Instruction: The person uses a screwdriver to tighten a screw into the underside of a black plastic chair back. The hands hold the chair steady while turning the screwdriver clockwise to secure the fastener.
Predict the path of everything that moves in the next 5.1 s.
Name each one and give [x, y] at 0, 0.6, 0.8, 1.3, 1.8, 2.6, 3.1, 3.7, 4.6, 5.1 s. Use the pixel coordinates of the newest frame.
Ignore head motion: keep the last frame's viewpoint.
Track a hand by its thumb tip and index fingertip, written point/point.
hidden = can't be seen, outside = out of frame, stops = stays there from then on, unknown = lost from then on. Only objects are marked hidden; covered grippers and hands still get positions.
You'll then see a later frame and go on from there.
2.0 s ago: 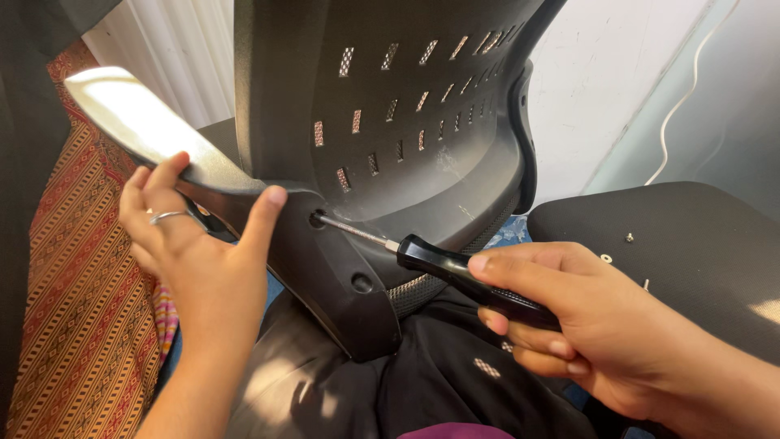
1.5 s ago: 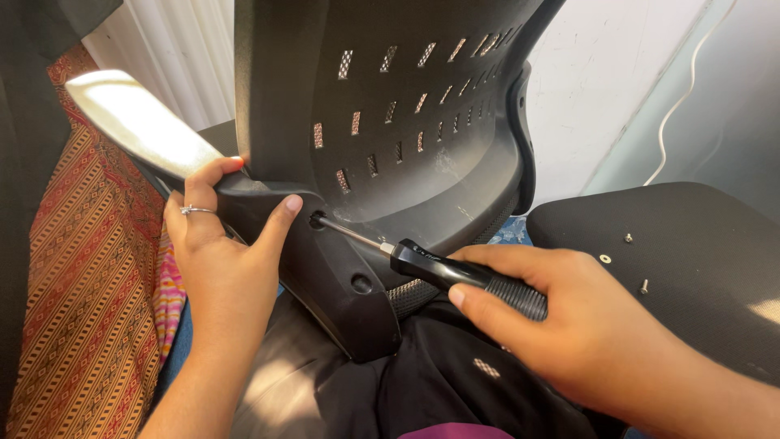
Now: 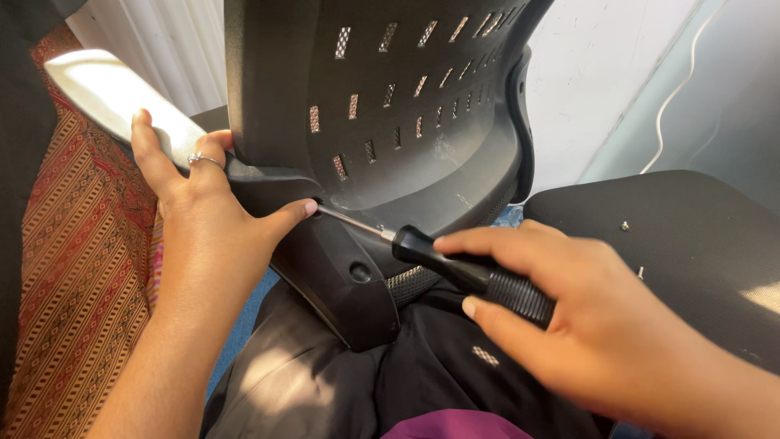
black-handled screwdriver: [453, 266] [460, 276] [450, 292] [442, 260] [443, 274] [466, 263] [461, 235] [476, 210] [469, 217] [467, 211]
left hand: [306, 210]/[226, 143] [311, 219]/[227, 143] [313, 219]/[229, 143] [315, 215]/[218, 130] [345, 211]/[368, 226] [231, 157]/[177, 167] [303, 209]/[234, 138] [317, 220]/[239, 144] [315, 219]/[236, 139] [314, 220]/[232, 137]
right hand: [477, 311]/[451, 250] [488, 266]/[448, 272] [471, 278]/[434, 277] [469, 308]/[439, 252] [460, 320]/[442, 252] [496, 295]/[511, 290] [517, 282]/[493, 216] [524, 217]/[549, 164] [526, 242]/[589, 142] [523, 246]/[552, 145]

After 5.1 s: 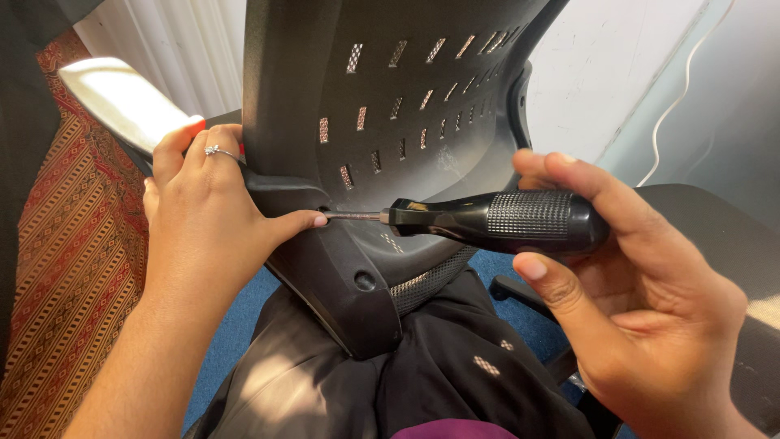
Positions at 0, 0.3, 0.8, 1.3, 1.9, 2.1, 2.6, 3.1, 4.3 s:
black-handled screwdriver: [473, 221] [474, 224] [477, 210] [467, 214] [463, 223] [465, 209] [470, 226] [473, 231] [465, 269]
right hand: [528, 257]/[559, 159] [523, 247]/[569, 158] [545, 244]/[584, 175] [528, 239]/[562, 170] [526, 250]/[570, 195] [547, 235]/[581, 179] [526, 248]/[570, 200] [534, 268]/[558, 188] [480, 287]/[463, 252]

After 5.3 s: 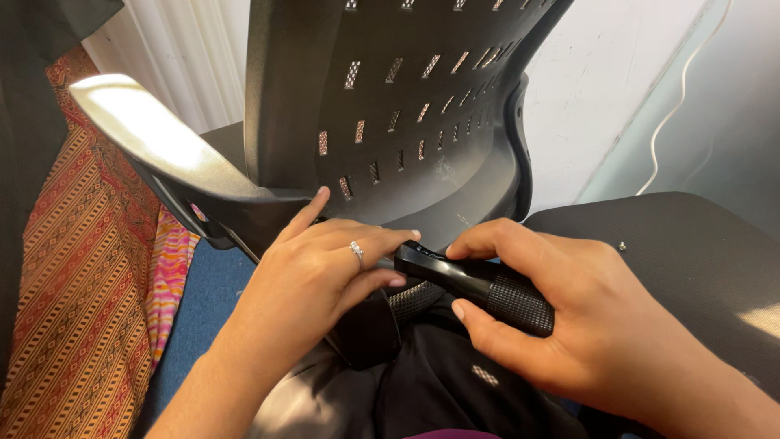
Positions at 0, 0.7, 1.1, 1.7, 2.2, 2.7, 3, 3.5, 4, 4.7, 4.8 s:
black-handled screwdriver: [461, 279] [475, 245] [476, 235] [471, 245] [466, 254] [463, 265] [466, 260] [465, 269] [465, 265] [468, 246] [469, 243]
left hand: [392, 278]/[404, 239] [396, 243]/[393, 222] [413, 259]/[405, 209] [423, 259]/[420, 214] [427, 267]/[415, 224] [428, 274]/[427, 234] [432, 274]/[428, 235] [432, 280]/[427, 237] [431, 275]/[423, 236] [429, 265]/[417, 215] [433, 266]/[430, 206]
right hand: [468, 316]/[462, 264] [512, 265]/[518, 239] [514, 277]/[510, 212] [542, 241]/[543, 237] [511, 288]/[522, 239] [505, 321]/[492, 261] [516, 271]/[536, 292] [497, 312]/[502, 268] [504, 281]/[518, 229] [501, 291]/[511, 231] [508, 289]/[505, 223]

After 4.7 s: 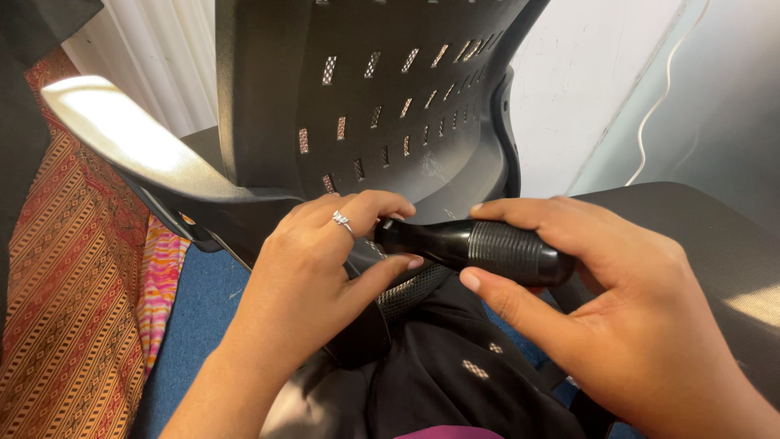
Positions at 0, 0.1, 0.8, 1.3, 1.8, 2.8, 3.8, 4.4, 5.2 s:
black-handled screwdriver: [451, 243] [451, 240] [456, 233] [443, 241] [450, 238] [458, 246] [455, 239] [445, 221] [441, 210]
left hand: [413, 263]/[400, 213] [417, 263]/[412, 203] [411, 250]/[413, 210] [414, 260]/[410, 220] [417, 256]/[408, 222] [430, 260]/[421, 223] [425, 260]/[419, 221] [429, 247]/[425, 204] [437, 248]/[428, 189]
right hand: [483, 287]/[493, 226] [492, 285]/[487, 219] [517, 242]/[522, 237] [500, 295]/[484, 214] [500, 252]/[511, 227] [508, 250]/[520, 235] [510, 260]/[538, 189] [511, 253]/[506, 200] [500, 243]/[503, 164]

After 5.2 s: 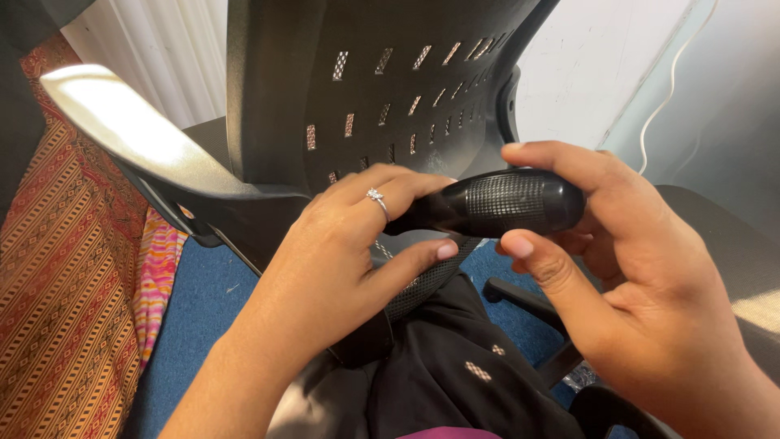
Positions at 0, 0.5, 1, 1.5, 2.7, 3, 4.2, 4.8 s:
black-handled screwdriver: [451, 210] [458, 207] [456, 209] [456, 202] [454, 193] [455, 199] [474, 257] [469, 261]
left hand: [445, 249]/[437, 188] [435, 232]/[430, 192] [440, 238]/[439, 194] [435, 230]/[428, 187] [426, 224]/[427, 175] [423, 230]/[421, 188] [436, 267]/[452, 228] [428, 271]/[447, 230]
right hand: [510, 245]/[516, 164] [526, 201]/[549, 153] [538, 230]/[539, 173] [518, 204]/[548, 149] [515, 192]/[532, 124] [522, 205]/[534, 132] [515, 272]/[516, 237] [508, 281]/[508, 243]

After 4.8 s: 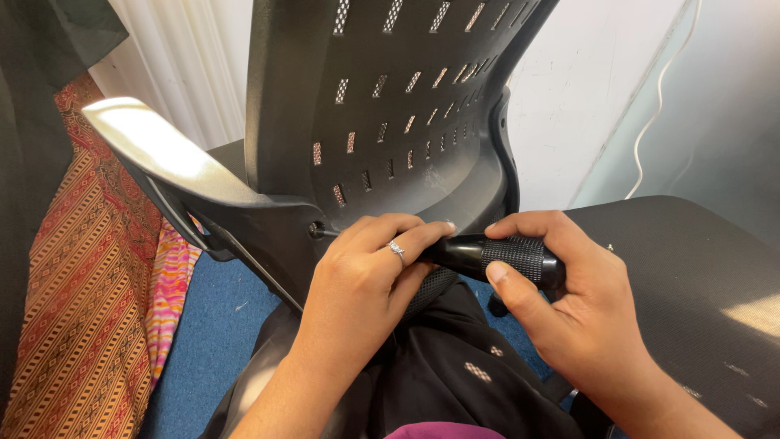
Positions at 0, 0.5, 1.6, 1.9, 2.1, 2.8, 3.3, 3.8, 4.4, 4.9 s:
black-handled screwdriver: [463, 254] [459, 257] [456, 247] [453, 242] [455, 240] [451, 225] [448, 219] [452, 221] [452, 219] [448, 211]
left hand: [426, 265]/[442, 226] [427, 271]/[442, 230] [432, 258]/[433, 225] [434, 257]/[435, 223] [434, 257]/[439, 216] [432, 245]/[430, 206] [426, 237]/[424, 204] [427, 236]/[431, 202] [428, 240]/[431, 203] [429, 234]/[430, 197]
right hand: [498, 270]/[497, 237] [495, 279]/[494, 243] [510, 240]/[502, 249] [495, 260]/[493, 232] [496, 277]/[493, 219] [507, 244]/[523, 203] [501, 254]/[504, 191] [499, 227]/[495, 204] [482, 232]/[487, 178] [479, 216]/[484, 184]

